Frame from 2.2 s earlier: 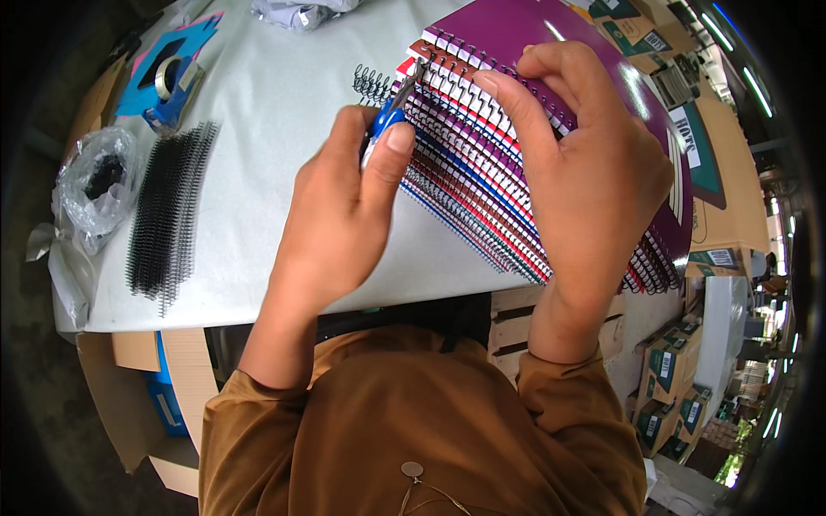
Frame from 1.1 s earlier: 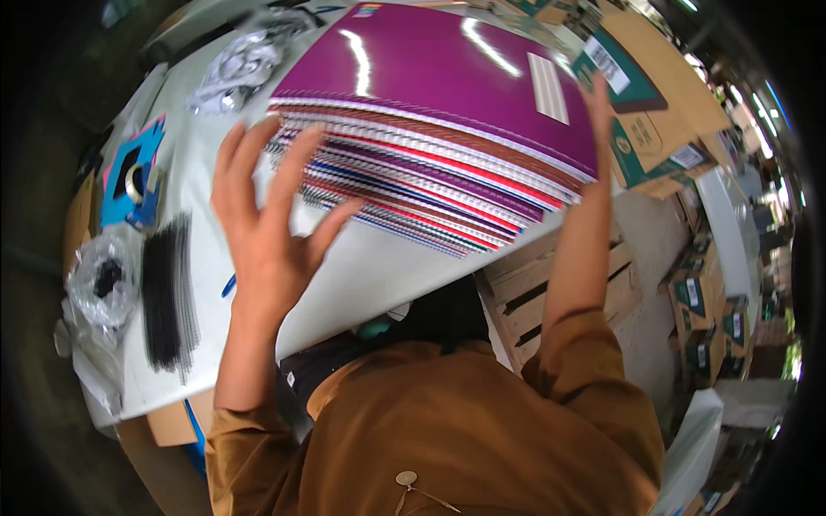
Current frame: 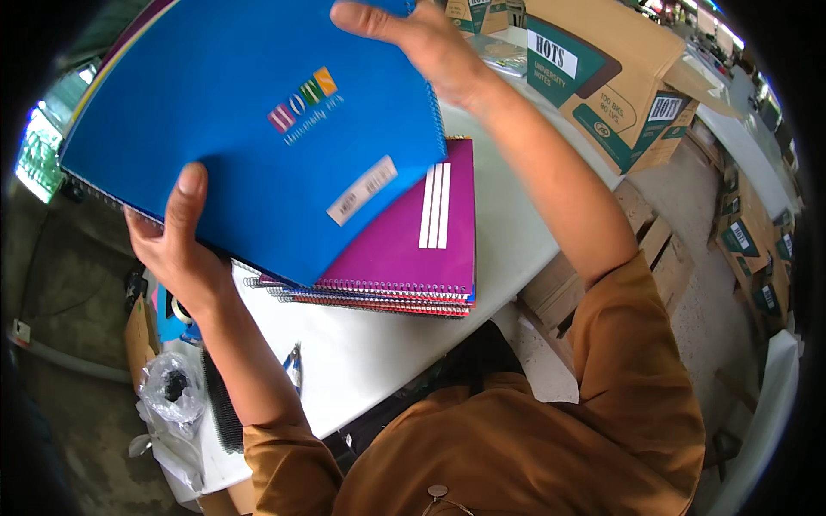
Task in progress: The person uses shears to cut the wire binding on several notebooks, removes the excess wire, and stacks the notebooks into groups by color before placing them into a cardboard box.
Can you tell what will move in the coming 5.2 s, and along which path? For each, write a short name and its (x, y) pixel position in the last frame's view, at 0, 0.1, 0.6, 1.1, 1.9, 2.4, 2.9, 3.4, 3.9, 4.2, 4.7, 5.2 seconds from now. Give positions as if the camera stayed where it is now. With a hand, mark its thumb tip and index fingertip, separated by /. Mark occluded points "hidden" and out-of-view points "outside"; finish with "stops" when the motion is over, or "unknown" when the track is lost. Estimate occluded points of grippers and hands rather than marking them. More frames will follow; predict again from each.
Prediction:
blue-handled wire cutters: (293, 368) (293, 368) (293, 368) (293, 368) (293, 368) (289, 360) (307, 337) (300, 332) (303, 324) (302, 328) (286, 326) (289, 328)
batch of spiral notebooks: (258, 135) (281, 146) (302, 79) (355, 62) (251, 241) stops
left hand: (199, 157)/(170, 148) (209, 183)/(193, 165) (277, 152)/(270, 142) (330, 86)/(329, 106) (243, 236)/(232, 217) (302, 363)/(285, 361) (295, 317)/(329, 306) (294, 309)/(324, 311) (293, 307)/(329, 319) (286, 311)/(336, 307) (280, 305)/(307, 317) (277, 306)/(317, 300)
right hand: outside (362, 57)/(346, 29) (375, 67)/(371, 46) (412, 61)/(394, 64) (417, 123)/(418, 124) (259, 294)/(237, 248) (292, 282)/(293, 273) (284, 279)/(287, 273) (286, 283)/(286, 273) (287, 275)/(288, 262) (272, 277)/(279, 277) (270, 274)/(277, 274)

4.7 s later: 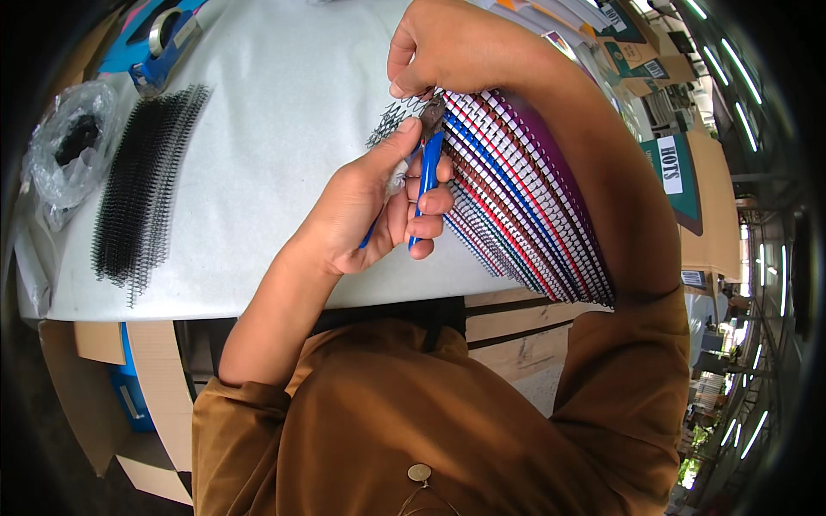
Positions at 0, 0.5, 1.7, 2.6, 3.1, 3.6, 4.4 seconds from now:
blue-handled wire cutters: (425, 165) (426, 172) (433, 169) (445, 167) (454, 167) (430, 134) (407, 172)
bunch of black wire clippings: hidden hidden hidden (404, 66) hidden hidden (515, 65)
left hand: (394, 118)/(445, 175) (399, 117)/(477, 169) (404, 108)/(476, 169) (412, 104)/(486, 174) (444, 141)/(467, 185) (440, 139)/(419, 156) (388, 119)/(466, 170)
right hand: (416, 75)/(416, 84) (411, 70)/(411, 78) (406, 64)/(406, 69) (384, 37)/(394, 48) outside outside (469, 61)/(484, 74)

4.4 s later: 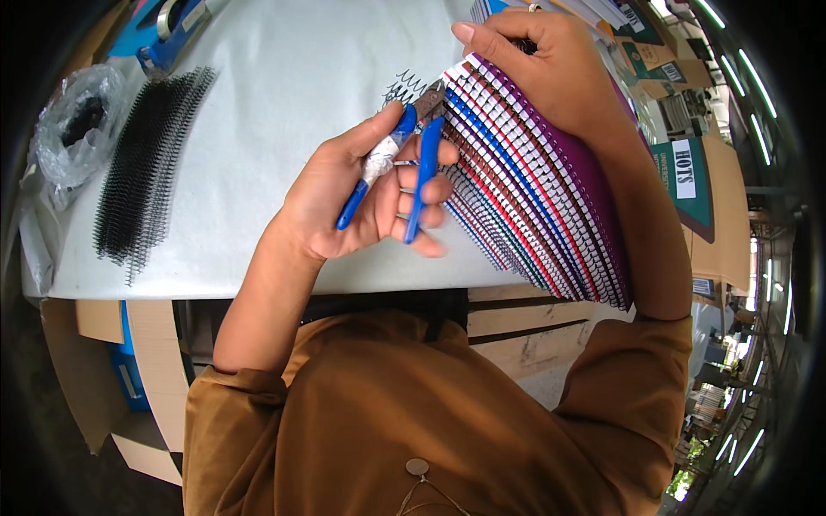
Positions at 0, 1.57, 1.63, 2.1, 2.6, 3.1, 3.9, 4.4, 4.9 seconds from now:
blue-handled wire cutters: (405, 152) (241, 171) stops
batch of spiral notebooks: (574, 161) (574, 161) (574, 161) (574, 161) (581, 155) (591, 135) (643, 81) (650, 24) (544, 12)
bunch of black wire clippings: (523, 46) (280, 213) (249, 203) hidden hidden hidden hidden hidden hidden
left hand: (387, 98)/(468, 152) (247, 190)/(284, 161) (217, 180)/(241, 153) (164, 73)/(199, 52) (526, 227)/(580, 191) (562, 221)/(624, 165) (614, 149)/(572, 46) outside (338, 83)/(307, 53)
right hand: (475, 40)/(490, 55) (241, 240)/(245, 199) (224, 237)/(226, 184) unknown

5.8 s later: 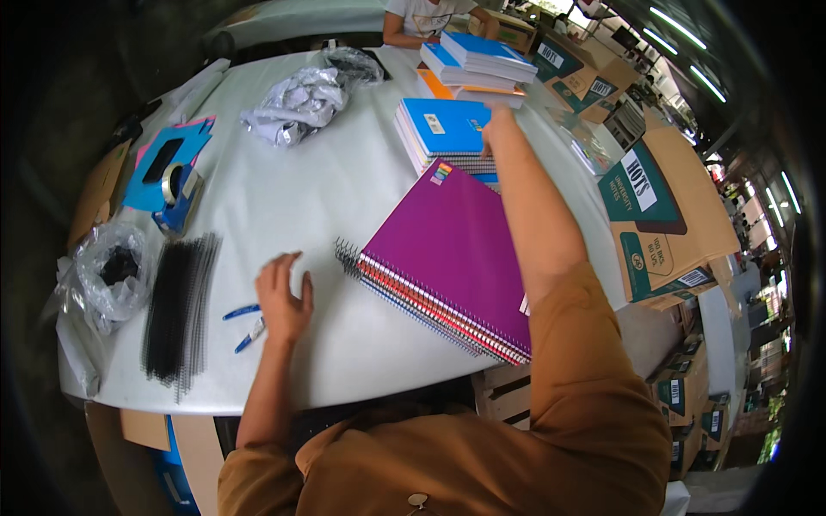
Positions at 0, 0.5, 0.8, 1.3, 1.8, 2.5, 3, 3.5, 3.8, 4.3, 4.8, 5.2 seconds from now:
blue-handled wire cutters: (248, 325) (264, 306) (350, 349) (371, 344) (373, 336) (371, 342) (361, 350) (368, 335) stops
bunch of black wire clippings: hidden hidden (372, 285) (360, 252) (358, 251) hidden hidden hidden hidden hidden (355, 244) (351, 246)
left hand: (303, 275)/(295, 252) (266, 313)/(273, 313) (339, 325)/(380, 337) (367, 317)/(417, 324) (371, 317)/(407, 333) (362, 314)/(405, 333) (359, 324)/(404, 340) (366, 303)/(403, 322) (363, 307)/(407, 329) (359, 299)/(397, 325) (357, 296)/(401, 319) (360, 302)/(412, 321)
right hand: (485, 88)/(489, 115) (361, 280)/(360, 254) (378, 296)/(368, 285) (355, 282)/(362, 272) (355, 280)/(364, 269) (352, 276)/(361, 266) (351, 272)/(360, 262) (351, 269)/(356, 257) (352, 272)/(355, 261) (353, 272)/(357, 262) (349, 273)/(355, 262) (347, 278)/(346, 268)

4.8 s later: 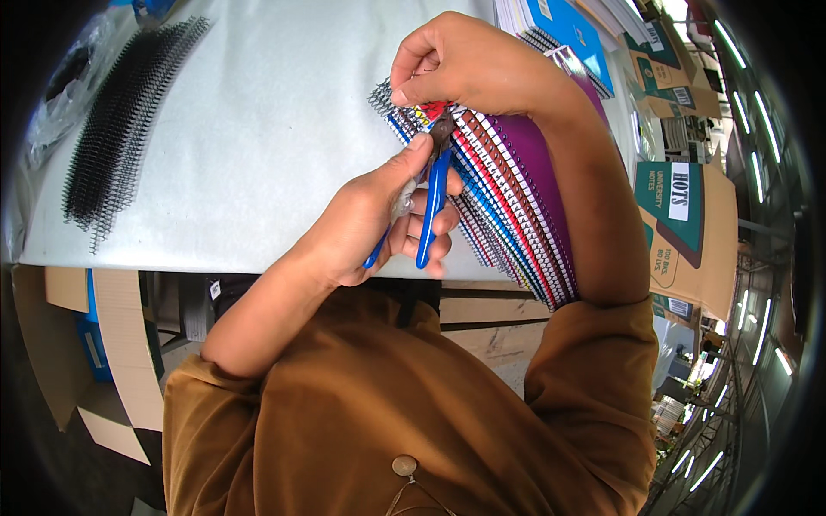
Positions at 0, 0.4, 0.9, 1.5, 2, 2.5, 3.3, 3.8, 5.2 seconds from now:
blue-handled wire cutters: (425, 188) (428, 194) (434, 189) (423, 185) (414, 177) (419, 146) (416, 188) (424, 154) (405, 196)
bunch of black wire clippings: (425, 64) (420, 64) (423, 47) (420, 62) (540, 7) (566, 14) hidden hidden hidden
left hand: (410, 133)/(456, 191) (413, 142)/(469, 201) (419, 126)/(486, 196) (420, 125)/(471, 188) (398, 120)/(460, 180) (441, 159)/(399, 147) (399, 134)/(469, 196) (440, 167)/(411, 161) (389, 141)/(450, 197)
right hand: (398, 98)/(409, 89) (395, 102)/(393, 90) (388, 89)/(393, 77) (380, 53)/(385, 41) outside outside (488, 158)/(473, 88) (479, 156)/(471, 108) (474, 145)/(493, 110)

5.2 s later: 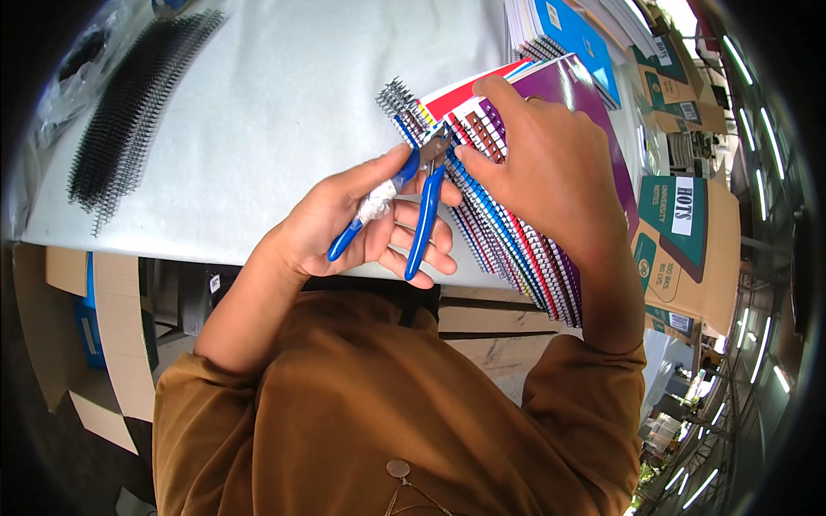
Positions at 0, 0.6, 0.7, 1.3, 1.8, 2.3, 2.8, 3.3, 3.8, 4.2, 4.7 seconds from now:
blue-handled wire cutters: (408, 196) (397, 193) (399, 192) (402, 192) (414, 165) (329, 178) (234, 144) stops
batch of spiral notebooks: (555, 181) (555, 181) (555, 181) (555, 181) (555, 181) (566, 191) (578, 184) (578, 184) (633, 215) (580, 171) (698, 152)
left hand: (394, 138)/(453, 198) (383, 144)/(437, 190) (381, 143)/(432, 194) (387, 140)/(444, 192) (425, 181)/(394, 169) (341, 186)/(341, 191) (213, 117)/(282, 87) (102, 54)/(119, 19) (512, 213)/(584, 167) (543, 217)/(594, 185) (681, 179)/(675, 60)
right hand: (478, 146)/(499, 112) (474, 151)/(498, 108) (476, 150)/(496, 109) (476, 151)/(497, 110) (466, 157)/(490, 102) (464, 145)/(502, 78) (245, 69)/(254, 11) unknown

